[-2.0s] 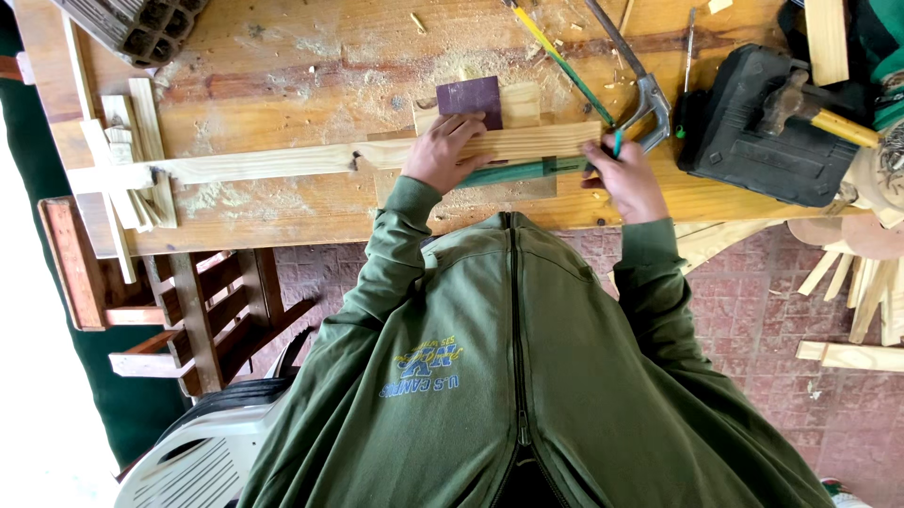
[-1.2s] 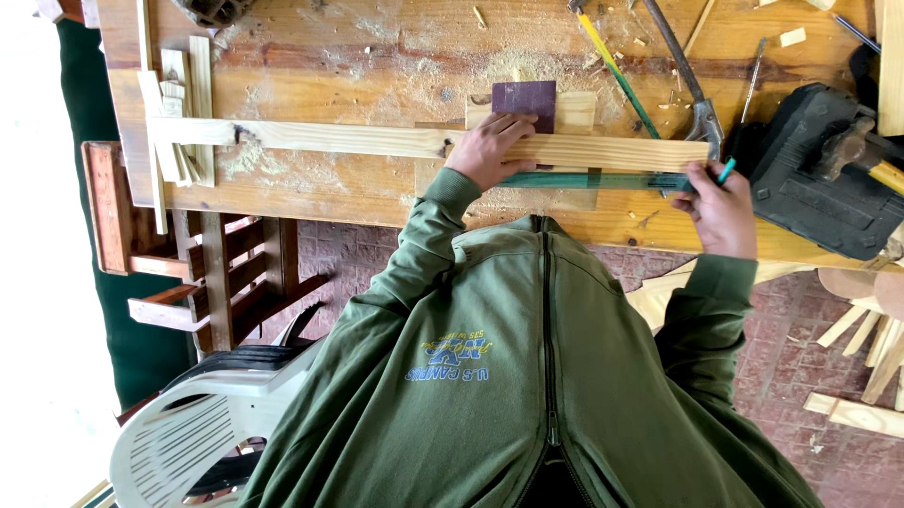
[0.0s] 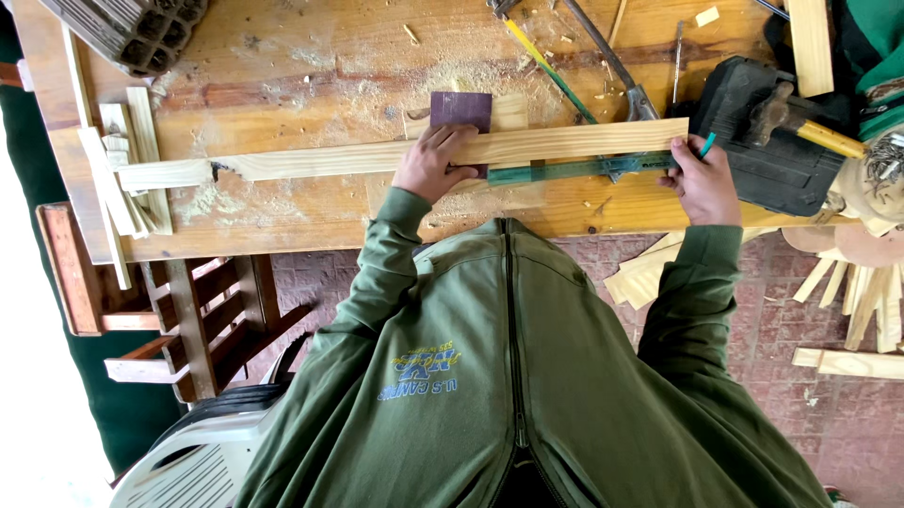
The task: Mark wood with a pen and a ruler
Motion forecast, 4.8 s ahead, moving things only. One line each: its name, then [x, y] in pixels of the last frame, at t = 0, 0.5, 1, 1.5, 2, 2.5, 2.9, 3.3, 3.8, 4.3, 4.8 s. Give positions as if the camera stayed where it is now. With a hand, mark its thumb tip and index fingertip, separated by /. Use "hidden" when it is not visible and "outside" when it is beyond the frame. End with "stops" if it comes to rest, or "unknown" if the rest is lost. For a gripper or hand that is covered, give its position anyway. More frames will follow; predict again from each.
long pine wood strip: [404, 155] [402, 157] [418, 156] [391, 164] [451, 156] [543, 143] [559, 135] [542, 143] [526, 141] [525, 140] [517, 149]
green plastic ruler: [582, 169] [587, 166] [611, 170] [580, 188] [644, 178] [740, 147] [726, 146] [523, 189] [501, 165] [481, 163] [469, 171]
teal pen: [706, 145] [701, 135] [726, 141] [687, 139] [766, 125] [865, 134] [845, 144] [640, 175] [589, 169] [560, 173] [553, 178]
purple sandpaper piece: [460, 128] [458, 127] [464, 122] [463, 126] [472, 115] [475, 115] [472, 114] [462, 119] stops
left hand: [478, 171]/[475, 134] [480, 164]/[464, 122] [481, 171]/[465, 120] [478, 173]/[469, 125] [480, 170]/[471, 131] [477, 182]/[469, 137] [463, 158]/[468, 139] [457, 153]/[451, 135] [457, 149]/[481, 153] [436, 140]/[479, 148] [394, 120]/[409, 116]
right hand: [677, 138]/[671, 148] [671, 139]/[667, 136] [686, 143]/[678, 140] [656, 141]/[649, 144] [720, 126]/[721, 120] [836, 108]/[835, 118] [815, 130]/[802, 137] [606, 169]/[605, 168] [547, 166]/[582, 157] [532, 151]/[538, 165] [524, 157]/[534, 169]

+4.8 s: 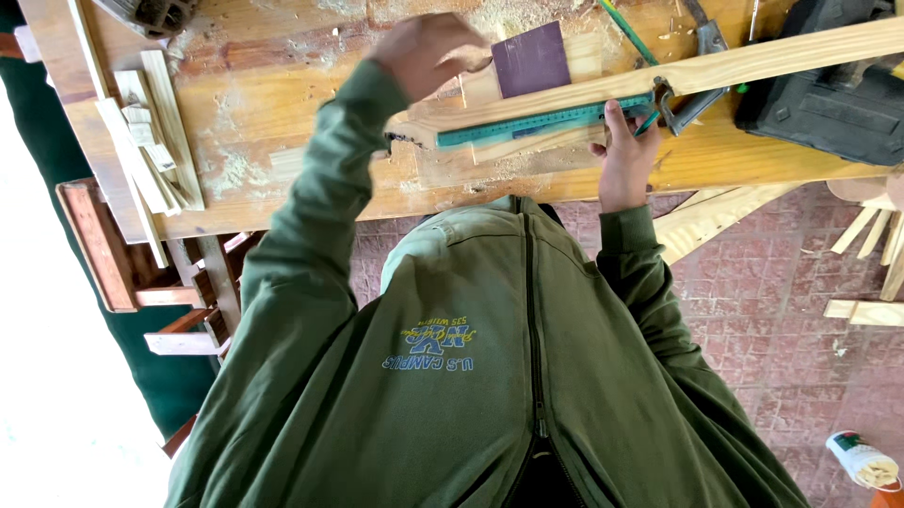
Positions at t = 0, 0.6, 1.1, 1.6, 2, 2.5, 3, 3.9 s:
long pine wood strip: [605, 92] [597, 93] [592, 93] [593, 93] [595, 92] [590, 95] [588, 94] [513, 91]
green plastic ruler: [545, 121] [525, 131] [524, 137] [525, 133] [527, 134] [524, 134] [523, 134] [606, 118]
teal pen: [647, 124] [627, 132] [619, 133] [617, 133] [619, 134] [618, 134] [620, 132] [716, 141]
left hand: [466, 64]/[484, 57] [406, 155]/[408, 116] [414, 149]/[412, 112] [412, 144]/[416, 112] [412, 144]/[417, 111] [415, 143]/[420, 110] [414, 144]/[419, 112] [339, 136]/[343, 102]
right hand: [613, 102]/[623, 115] [587, 113]/[591, 125] [595, 115]/[596, 121] [594, 115]/[594, 119] [594, 117]/[596, 119] [593, 113]/[591, 121] [591, 114]/[590, 131] [703, 108]/[693, 124]

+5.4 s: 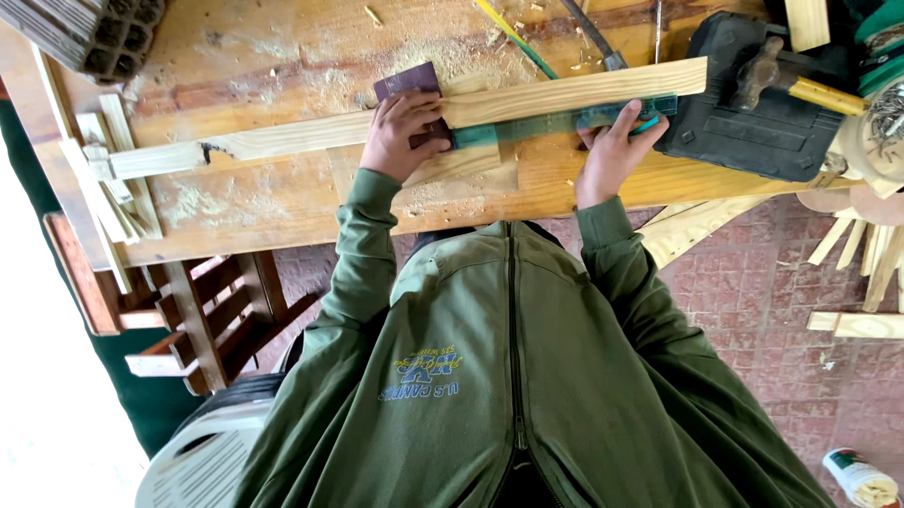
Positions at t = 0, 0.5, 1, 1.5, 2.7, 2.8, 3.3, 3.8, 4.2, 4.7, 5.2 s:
long pine wood strip: [407, 121] [409, 117] [389, 122] [389, 125] [395, 125] [388, 128] [386, 139] [338, 163] [323, 171] stops
green plastic ruler: [562, 123] [561, 123] [551, 111] [551, 116] [534, 122] [521, 122] [516, 129] [448, 155] [493, 153] [491, 152] [484, 141]
teal pen: [646, 126] [639, 129] [633, 118] [647, 116] [628, 128] [614, 128] [611, 135] [536, 145] [594, 145] [578, 149] [580, 140]
purple sandpaper piece: [412, 104] [417, 107] [416, 102] [417, 106] [416, 102] [417, 104] [433, 126] [459, 129] [463, 141] stops
left hand: [447, 139]/[445, 111] [451, 136]/[443, 113] [455, 116]/[458, 106] [452, 115]/[458, 98] [447, 98]/[457, 64] [463, 116]/[460, 75] [461, 174]/[452, 78] [485, 186]/[473, 98] [468, 139]/[477, 101] [471, 142]/[483, 106] [478, 164]/[480, 108]
right hand: [633, 112]/[669, 114] [624, 113]/[659, 122] [619, 95]/[652, 103] [617, 99]/[661, 109] [597, 107]/[614, 112] [585, 107]/[595, 124] [576, 118]/[586, 117] [498, 136]/[508, 123] [552, 130]/[560, 132] [540, 135]/[543, 140] [545, 124]/[546, 136]

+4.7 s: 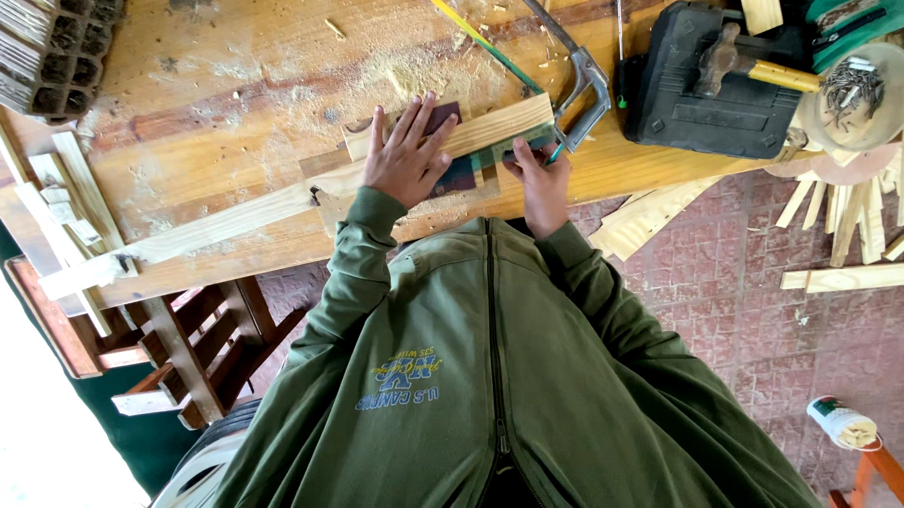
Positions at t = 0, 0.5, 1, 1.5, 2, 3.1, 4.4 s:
green plastic ruler: [469, 162] [463, 153] [458, 152] [457, 152] [463, 149] [468, 148] [494, 150]
teal pen: [555, 152] [557, 145] [562, 127] [562, 128] [563, 126] [597, 117] [588, 136]
left hand: [449, 155]/[457, 118] [459, 176]/[455, 121] [456, 178]/[450, 121] [455, 170]/[449, 121] [455, 180]/[440, 113] [381, 159]/[377, 122] [449, 192]/[419, 131]
right hand: [516, 142]/[519, 146] [521, 132]/[523, 143] [530, 120]/[537, 127] [533, 120]/[552, 140] [537, 123]/[536, 117] [563, 108]/[566, 110] [536, 134]/[563, 112]

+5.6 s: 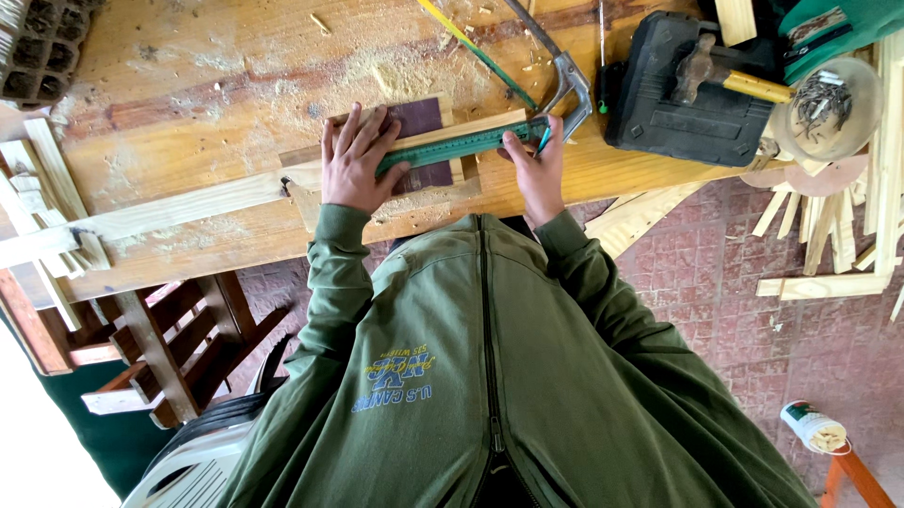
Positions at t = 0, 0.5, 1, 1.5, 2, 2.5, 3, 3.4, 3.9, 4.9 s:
green plastic ruler: [458, 147] [453, 148] [448, 149] [449, 150] [450, 148] [450, 147] [449, 147] [448, 147] [450, 149] [438, 152]
left hand: [411, 165]/[399, 125] [430, 174]/[400, 124] [425, 172]/[407, 129] [426, 171]/[409, 131] [429, 167]/[411, 128] [429, 166]/[411, 129] [429, 167]/[411, 129] [427, 168]/[409, 130] [387, 153]/[373, 120] [372, 178]/[372, 171]

